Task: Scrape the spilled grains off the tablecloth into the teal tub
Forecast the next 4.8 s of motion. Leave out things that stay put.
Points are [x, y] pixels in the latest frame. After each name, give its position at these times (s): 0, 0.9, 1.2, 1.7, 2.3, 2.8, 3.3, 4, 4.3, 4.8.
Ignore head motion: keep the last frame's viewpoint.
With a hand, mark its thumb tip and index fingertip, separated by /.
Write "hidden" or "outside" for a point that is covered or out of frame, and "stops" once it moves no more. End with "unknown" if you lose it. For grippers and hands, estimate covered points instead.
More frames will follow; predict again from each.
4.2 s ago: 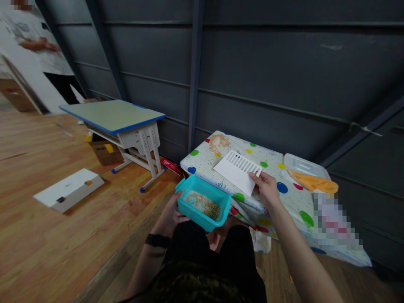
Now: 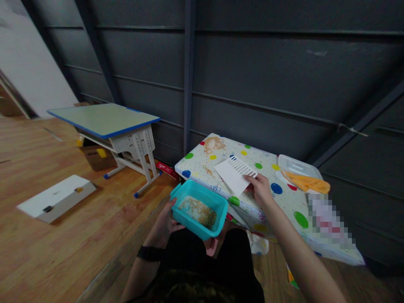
white slotted plastic scraper: [235, 173] [235, 175] [230, 172] [226, 166] [231, 172] [225, 180] [225, 172] [225, 162] [222, 158] [217, 169]
right hand: [244, 177]/[244, 175] [244, 176]/[244, 175] [241, 176]/[239, 174] [235, 167]/[235, 167] [242, 173]/[241, 173] [240, 181]/[237, 181] [236, 173]/[236, 173] [235, 165]/[235, 164] [231, 159]/[231, 159] [229, 168]/[228, 168]

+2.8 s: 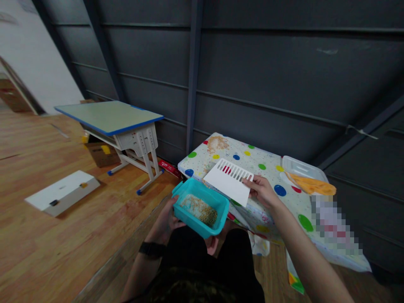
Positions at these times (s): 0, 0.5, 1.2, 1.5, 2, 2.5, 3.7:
white slotted plastic scraper: [229, 180] [228, 171] [229, 162] [225, 157] [220, 168] [222, 167] [216, 168]
right hand: [243, 181]/[240, 181] [239, 174]/[239, 173] [239, 165]/[238, 164] [235, 159]/[234, 159] [232, 168]/[231, 168] [235, 168]/[234, 168] [228, 168]/[227, 167]

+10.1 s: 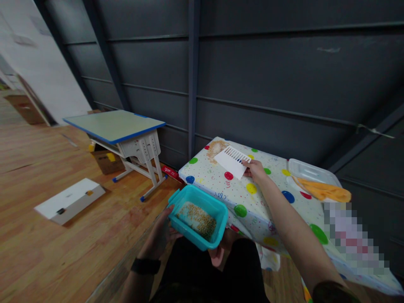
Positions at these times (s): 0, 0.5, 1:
white slotted plastic scraper: [233, 161] [229, 164] [228, 170]

